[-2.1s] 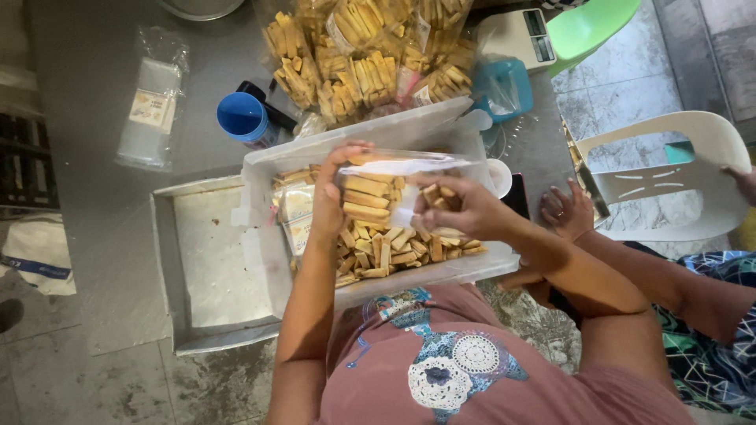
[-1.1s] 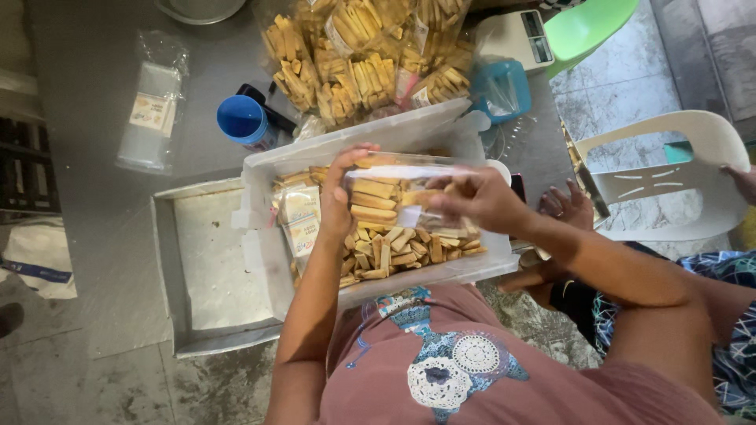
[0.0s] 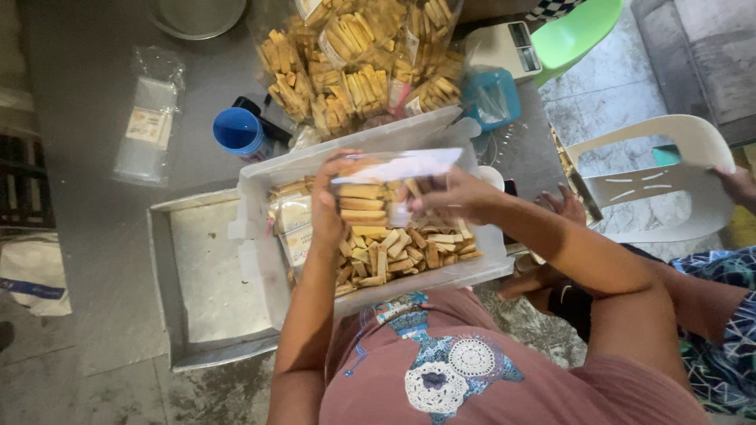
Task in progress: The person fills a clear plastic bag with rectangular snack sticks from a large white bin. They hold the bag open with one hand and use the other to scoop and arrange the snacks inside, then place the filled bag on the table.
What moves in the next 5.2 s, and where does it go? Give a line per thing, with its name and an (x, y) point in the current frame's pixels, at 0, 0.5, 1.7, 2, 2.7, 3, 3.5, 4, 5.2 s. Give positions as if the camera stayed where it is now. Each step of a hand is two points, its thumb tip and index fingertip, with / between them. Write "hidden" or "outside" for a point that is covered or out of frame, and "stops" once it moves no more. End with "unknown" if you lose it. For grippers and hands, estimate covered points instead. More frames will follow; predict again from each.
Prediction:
clear plastic bag of snack sticks: (380, 191) (383, 197) (382, 195) (386, 197) (375, 200) (353, 174) (356, 174) (356, 175) (383, 211)
left hand: (325, 197)/(356, 164) (330, 197)/(359, 166) (329, 202)/(356, 176) (332, 202)/(362, 173) (314, 203)/(347, 166) (272, 192)/(299, 151) (280, 185)/(307, 150) (277, 188)/(306, 152) (336, 211)/(367, 172)
right hand: (412, 202)/(400, 191) (419, 200)/(403, 190) (418, 209)/(414, 196) (416, 214)/(404, 200) (415, 231)/(395, 220) (443, 183)/(445, 184) (439, 190)/(442, 193) (432, 188)/(427, 188) (414, 227)/(405, 214)

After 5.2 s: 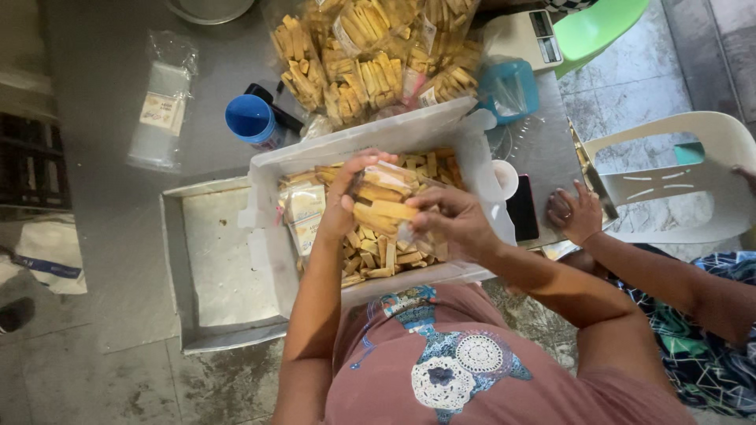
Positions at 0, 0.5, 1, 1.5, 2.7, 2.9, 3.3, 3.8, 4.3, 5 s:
clear plastic bag of snack sticks: (392, 203) (394, 203) (395, 203) (398, 205) (362, 178) (360, 175) (362, 177) (392, 191) (394, 201) (391, 204)
left hand: (345, 201)/(378, 163) (355, 207)/(386, 180) (361, 213)/(382, 164) (374, 225)/(399, 188) (297, 177)/(312, 149) (294, 172)/(312, 146) (293, 178)/(314, 150) (339, 196)/(363, 171) (371, 219)/(380, 166) (367, 227)/(376, 173)
right hand: (423, 220)/(414, 206) (407, 227)/(399, 210) (439, 199)/(431, 197) (425, 211)/(422, 205) (431, 202)/(432, 194) (429, 193)/(429, 189) (432, 182)/(437, 171) (469, 212)/(460, 201) (468, 194)/(452, 183) (454, 198)/(439, 189)

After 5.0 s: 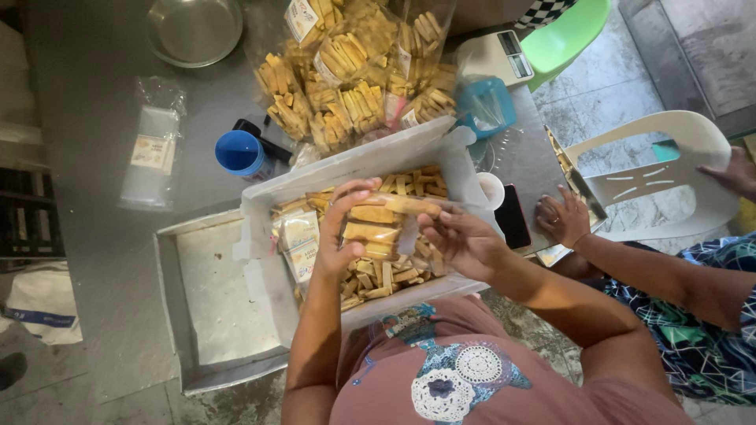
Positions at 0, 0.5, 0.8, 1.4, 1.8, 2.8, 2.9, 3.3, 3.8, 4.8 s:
clear plastic bag of snack sticks: (385, 224) (378, 219) (386, 224) (349, 191) (348, 195) (385, 227) (388, 226) (381, 226) (376, 214) (326, 179)
left hand: (363, 250)/(367, 195) (354, 236)/(349, 177) (368, 247)/(369, 189) (297, 210)/(292, 168) (290, 200)/(297, 164) (351, 233)/(366, 186) (359, 234)/(377, 194) (359, 238)/(375, 208) (340, 202)/(360, 175) (294, 178)/(319, 158)
right hand: (447, 213)/(431, 206) (427, 206)/(412, 197) (412, 209)/(406, 220) (429, 180)/(427, 179) (434, 210)/(429, 198) (424, 228)/(408, 213) (424, 227)/(411, 217) (395, 232)/(407, 256) (382, 237)/(383, 230) (406, 216)/(399, 215)

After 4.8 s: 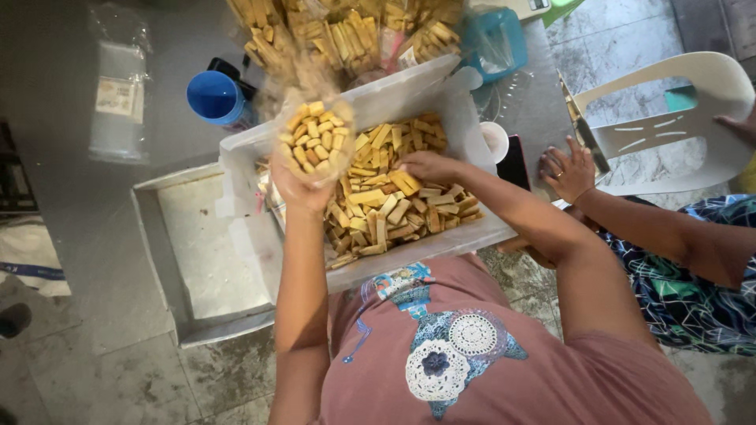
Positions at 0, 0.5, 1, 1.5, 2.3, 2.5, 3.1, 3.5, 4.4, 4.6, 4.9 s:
handful of yellow snack sticks: (404, 181) (397, 195) (404, 191) (407, 184) (381, 142) (387, 142) (406, 144) (403, 147) (396, 153) (388, 154) (357, 156)
right hand: (400, 168)/(394, 168) (392, 193)/(382, 187) (405, 212)/(392, 192) (409, 191)/(403, 186) (373, 164)/(370, 151) (368, 178)/(365, 157) (396, 154)/(403, 147) (369, 149)/(359, 149) (403, 131)/(378, 144) (382, 151)/(369, 149) (347, 176)/(347, 158)

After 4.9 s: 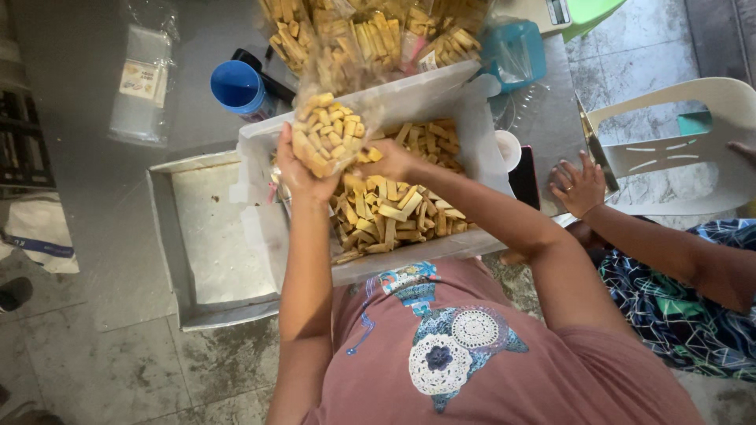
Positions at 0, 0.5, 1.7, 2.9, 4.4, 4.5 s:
handful of yellow snack sticks: (369, 155) (404, 157) (398, 158) (389, 156) (403, 155) (404, 159)
right hand: (357, 173)/(358, 156) (407, 181)/(394, 160) (396, 157)/(380, 152) (380, 159)/(372, 149) (402, 170)/(399, 143) (404, 176)/(400, 153)

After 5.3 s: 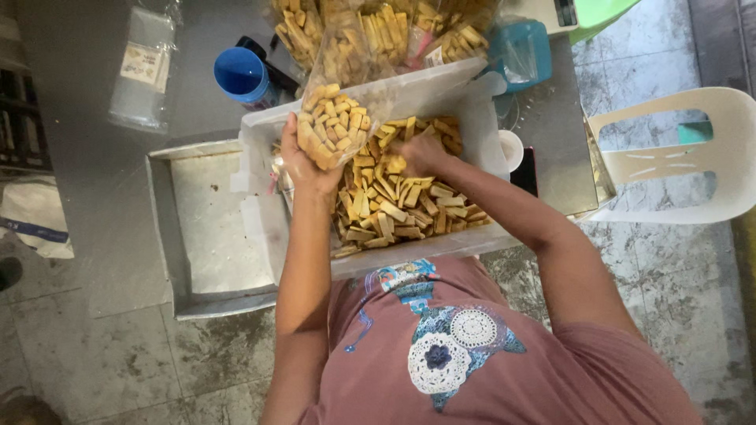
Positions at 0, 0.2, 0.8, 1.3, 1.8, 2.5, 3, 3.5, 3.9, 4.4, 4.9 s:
clear plastic bag of snack sticks: (334, 117) (336, 118) (355, 131) (365, 129) (383, 128) (395, 145) (404, 149) (404, 151) (401, 153) (393, 155) (354, 114)
handful of yellow snack sticks: (397, 161) (396, 161) (379, 181) (423, 122) (396, 107) (420, 129) (411, 150) hidden hidden hidden hidden
left hand: (289, 117)/(322, 97) (290, 116)/(323, 96) (310, 117)/(346, 102) (325, 116)/(357, 104) (332, 112)/(384, 111) (361, 115)/(405, 122) (360, 119)/(410, 117) (372, 128)/(404, 117) (367, 130)/(408, 122) (361, 131)/(396, 113) (320, 118)/(350, 100)
right hand: (400, 174)/(389, 153) (389, 178)/(397, 166) (381, 202)/(376, 168) (417, 153)/(418, 134) (427, 119)/(371, 98) (424, 150)/(370, 127) (433, 177)/(415, 158) (426, 129)/(426, 126) (407, 156)/(408, 142) (404, 152)/(393, 135) (444, 74)/(440, 66)

